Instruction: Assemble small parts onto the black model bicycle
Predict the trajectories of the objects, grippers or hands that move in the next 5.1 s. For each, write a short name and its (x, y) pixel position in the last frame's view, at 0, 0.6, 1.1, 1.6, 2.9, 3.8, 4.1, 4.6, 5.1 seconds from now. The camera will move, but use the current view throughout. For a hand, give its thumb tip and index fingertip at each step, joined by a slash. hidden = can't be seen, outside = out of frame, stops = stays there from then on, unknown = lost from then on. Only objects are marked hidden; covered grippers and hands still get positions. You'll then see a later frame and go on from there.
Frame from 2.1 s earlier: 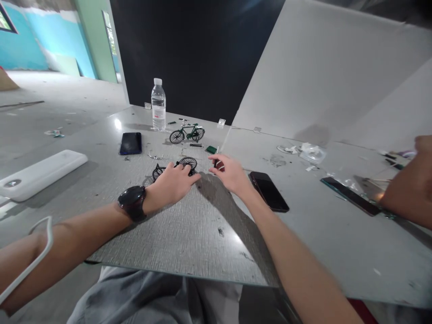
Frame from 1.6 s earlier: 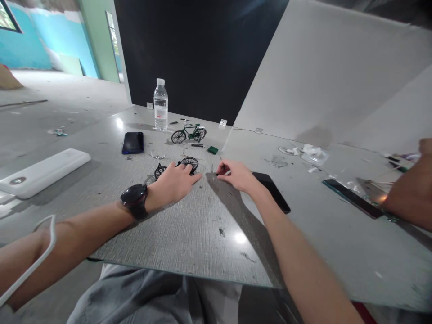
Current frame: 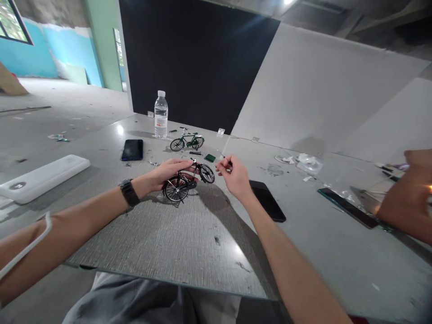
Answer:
black model bicycle: (188, 180) (186, 192) (184, 191) (187, 178) (188, 179) (183, 183) (181, 185) (179, 191) (175, 194)
small black screwdriver: (226, 166) (223, 164) (225, 175) (218, 179) hidden hidden hidden hidden hidden
left hand: (195, 163)/(199, 168) (199, 180)/(199, 186) (198, 178)/(206, 173) (193, 161)/(199, 154) (200, 170)/(202, 168) (195, 170)/(195, 172) (196, 172)/(195, 174) (195, 182)/(194, 186) (195, 183)/(192, 188)
right hand: (218, 163)/(226, 167) (210, 165)/(222, 170) (222, 178)/(222, 179) (215, 170)/(214, 172) (205, 164)/(203, 165) (197, 178)/(194, 183) (197, 180)/(196, 183) (197, 184)/(196, 188) (201, 188)/(194, 192)

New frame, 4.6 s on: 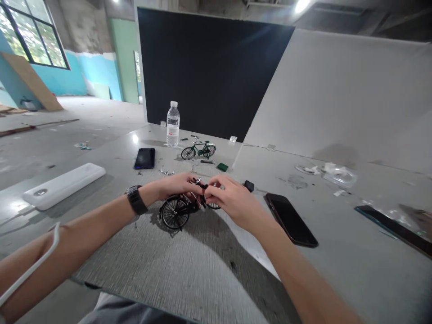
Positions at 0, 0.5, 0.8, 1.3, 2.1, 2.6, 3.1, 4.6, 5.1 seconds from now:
right hand: (209, 197)/(207, 201) (212, 202)/(205, 205) (209, 198)/(203, 203) (207, 199)/(203, 204) (201, 199)/(198, 202) (205, 196)/(200, 200) (203, 196)/(200, 199) stops

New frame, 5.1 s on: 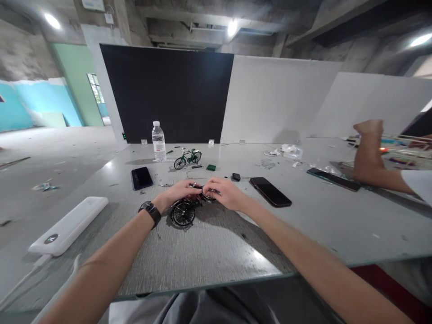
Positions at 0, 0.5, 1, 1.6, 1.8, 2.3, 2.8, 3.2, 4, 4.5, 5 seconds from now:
black model bicycle: (192, 204) (192, 204) (192, 204) (190, 199) (192, 199) (198, 199) (201, 202) (205, 205) stops
left hand: (205, 192)/(205, 194) (206, 192)/(205, 193) (205, 196)/(204, 198) (203, 187)/(203, 188) (201, 179)/(204, 183) (204, 180)/(209, 178) (203, 180)/(204, 179) stops
right hand: (205, 192)/(203, 196) (205, 193)/(204, 197) (205, 196)/(202, 200) (203, 197)/(200, 191) (204, 189)/(201, 185) (206, 184)/(204, 181) (206, 181)/(210, 184) (206, 182)/(207, 184) stops

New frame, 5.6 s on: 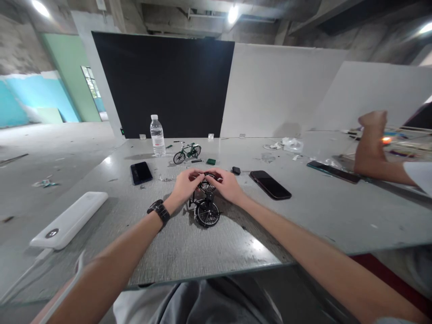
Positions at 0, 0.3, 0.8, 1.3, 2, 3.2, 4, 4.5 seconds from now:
black model bicycle: (206, 199) (206, 199) (209, 189) (208, 186) (203, 185) (208, 191) stops
left hand: (203, 176)/(205, 175) (203, 176)/(204, 174) (206, 174)/(206, 180) (212, 180)/(210, 182) (203, 173)/(201, 183) (205, 182)/(197, 187) stops
right hand: (205, 176)/(204, 174) (206, 176)/(205, 176) (215, 166)/(214, 167) (218, 164)/(217, 165) (216, 166)/(217, 168) (213, 170)/(215, 172) stops

